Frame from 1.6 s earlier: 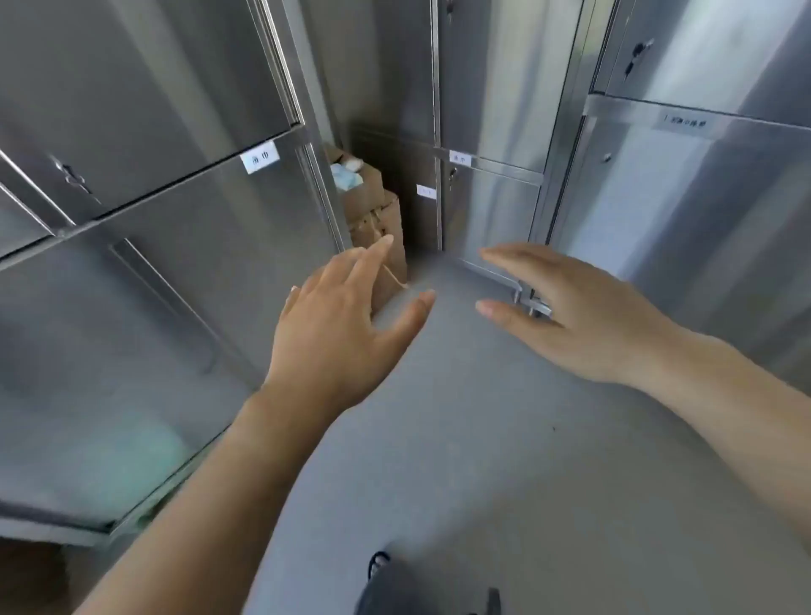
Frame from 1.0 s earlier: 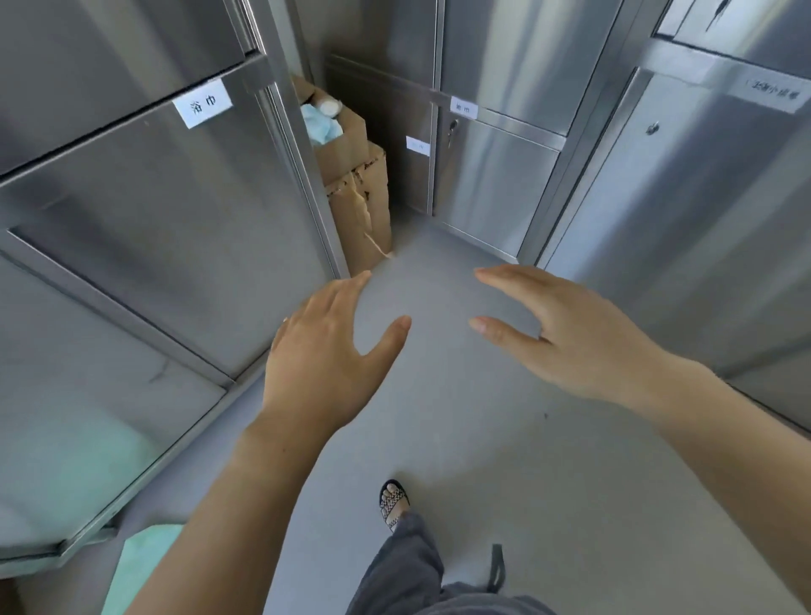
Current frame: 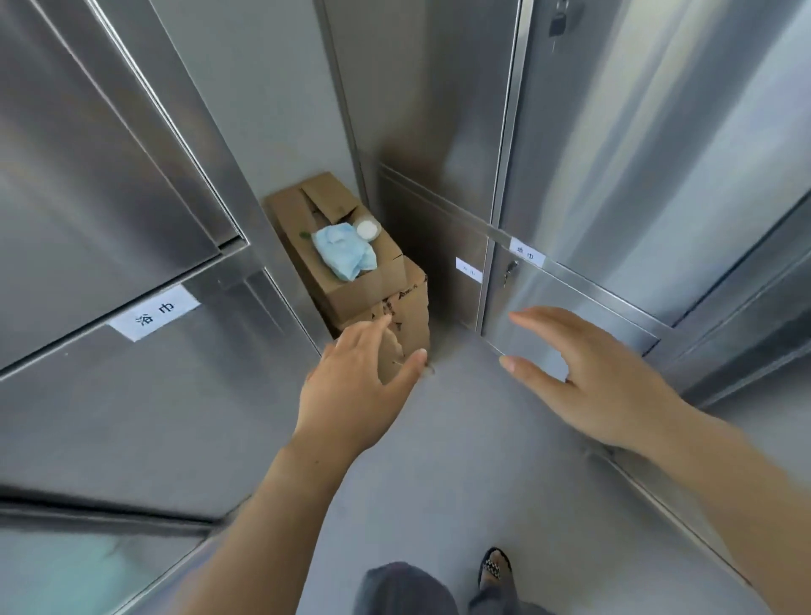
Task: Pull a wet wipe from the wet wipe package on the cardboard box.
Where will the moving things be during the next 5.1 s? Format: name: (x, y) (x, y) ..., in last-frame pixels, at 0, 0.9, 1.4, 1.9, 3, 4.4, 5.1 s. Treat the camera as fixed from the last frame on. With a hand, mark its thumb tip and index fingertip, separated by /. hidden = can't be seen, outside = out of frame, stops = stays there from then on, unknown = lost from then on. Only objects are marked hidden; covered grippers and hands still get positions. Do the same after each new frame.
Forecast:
white wet wipe: hidden hidden (341, 237) (341, 237) (342, 250) (344, 226) (357, 123)
left hand: (423, 347)/(395, 308) (349, 186)/(334, 186) (339, 214)/(324, 215) (343, 239)/(328, 237) (344, 253)/(327, 243) (343, 249)/(329, 239) (345, 132)/(329, 119)
right hand: (508, 357)/(506, 311) (382, 165)/(381, 162) (352, 202)/(347, 199) (346, 235)/(340, 228) (346, 250)/(347, 250) (349, 222)/(346, 219) (354, 113)/(353, 116)

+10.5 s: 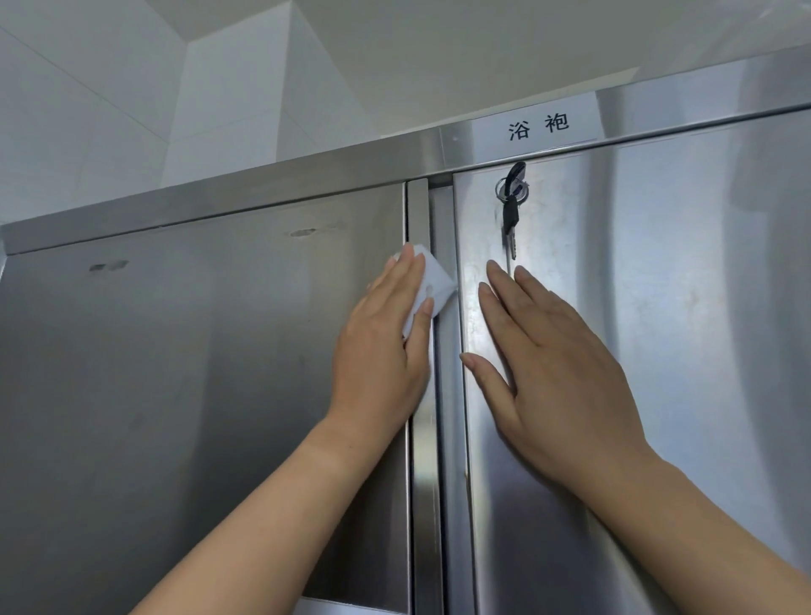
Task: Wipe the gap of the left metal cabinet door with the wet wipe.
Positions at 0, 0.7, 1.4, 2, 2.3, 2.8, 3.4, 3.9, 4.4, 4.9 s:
white wet wipe: (431, 285) (427, 248) (420, 211) (422, 208) (424, 210) (425, 221) (425, 254) (427, 275) (427, 300) (416, 321)
left hand: (422, 296)/(415, 252) (423, 251)/(417, 221) (419, 210)/(415, 193) (420, 207)/(418, 191) (422, 213)/(419, 193) (424, 227)/(422, 201) (421, 263)/(421, 234) (424, 287)/(423, 254) (430, 304)/(421, 276) (415, 323)/(411, 296)

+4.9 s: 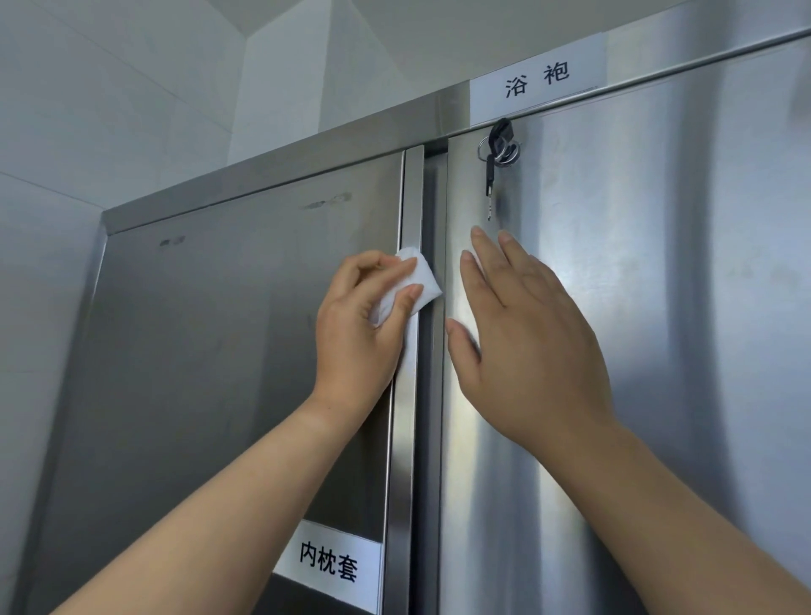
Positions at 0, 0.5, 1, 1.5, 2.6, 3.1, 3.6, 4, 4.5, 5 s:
white wet wipe: (409, 284) (407, 317) (406, 336) (405, 340) (406, 416) (407, 427) (402, 484) (402, 507) (395, 512) (402, 513)
left hand: (407, 286)/(405, 260) (411, 320)/(408, 288) (411, 340)/(408, 305) (405, 342)/(407, 309) (402, 420)/(409, 389) (405, 430)/(406, 394) (408, 482)/(398, 445) (399, 509)/(392, 474) (381, 515)/(397, 476) (392, 513)/(389, 479)
right hand: (460, 317)/(479, 256) (458, 329)/(479, 264) (448, 345)/(470, 280) (447, 350)/(471, 282) (455, 461)/(470, 383) (459, 473)/(477, 396) stops

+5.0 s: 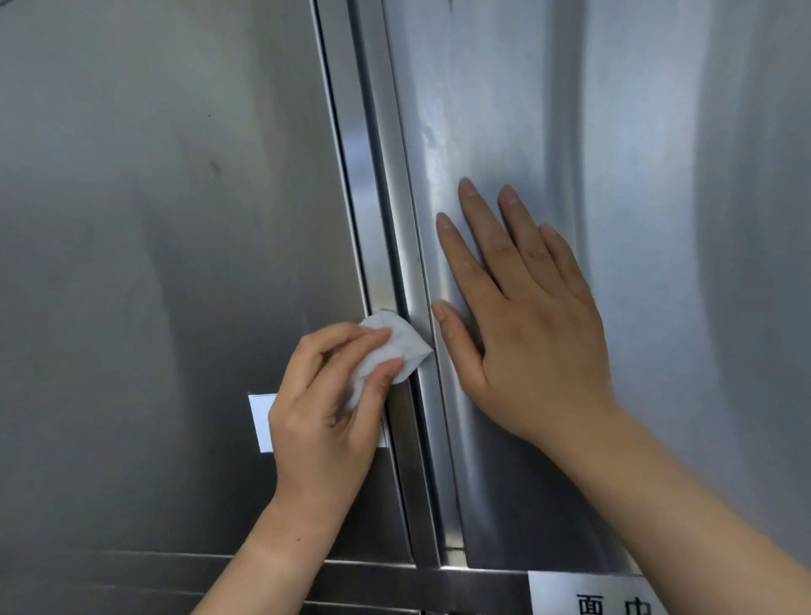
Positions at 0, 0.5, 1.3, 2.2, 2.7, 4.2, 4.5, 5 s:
white wet wipe: (393, 349) (397, 379) (397, 382) (408, 451) (414, 498) outside outside outside
left hand: (382, 352)/(371, 321) (383, 378)/(378, 366) (387, 381)/(379, 354) (405, 449)/(395, 429) (414, 497)/(406, 473) (405, 605)/(412, 577) outside outside
right hand: (447, 292)/(456, 207) (447, 294)/(454, 212) (447, 293)/(455, 210) (488, 446)/(485, 377) (488, 446)/(487, 377) (491, 458)/(486, 388) outside outside

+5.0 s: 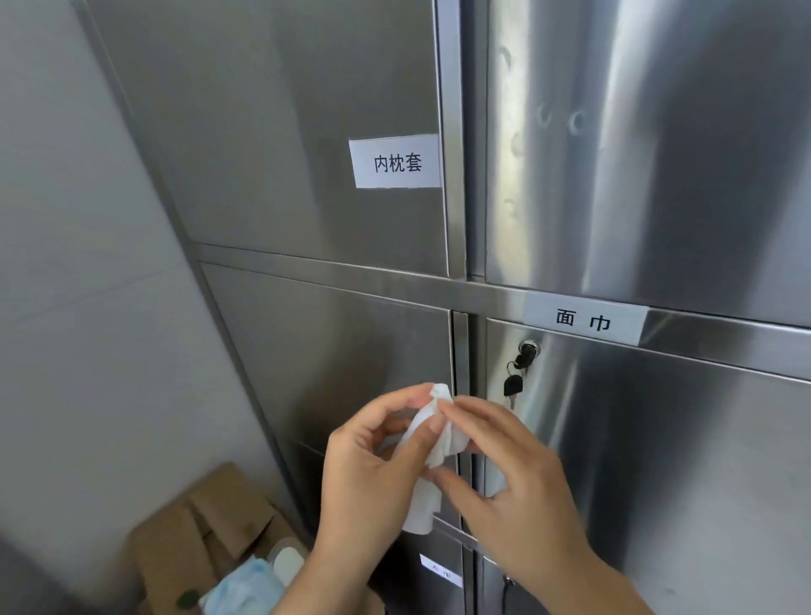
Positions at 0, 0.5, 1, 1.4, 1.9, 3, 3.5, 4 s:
white wet wipe: (432, 446) (460, 420) (437, 391) (441, 334) (457, 334) (460, 333) (460, 343) (459, 331)
left hand: (438, 419)/(441, 388) (455, 437)/(456, 394) (442, 392)/(448, 374) (442, 324)/(443, 313) (458, 335)/(463, 314) (458, 336)/(455, 321) (464, 344)/(460, 334) (460, 332)/(458, 324)
right hand: (427, 466)/(437, 398) (462, 416)/(470, 375) (435, 399)/(446, 361) (468, 367)/(481, 328) (494, 377)/(520, 328) (498, 407)/(535, 379) stops

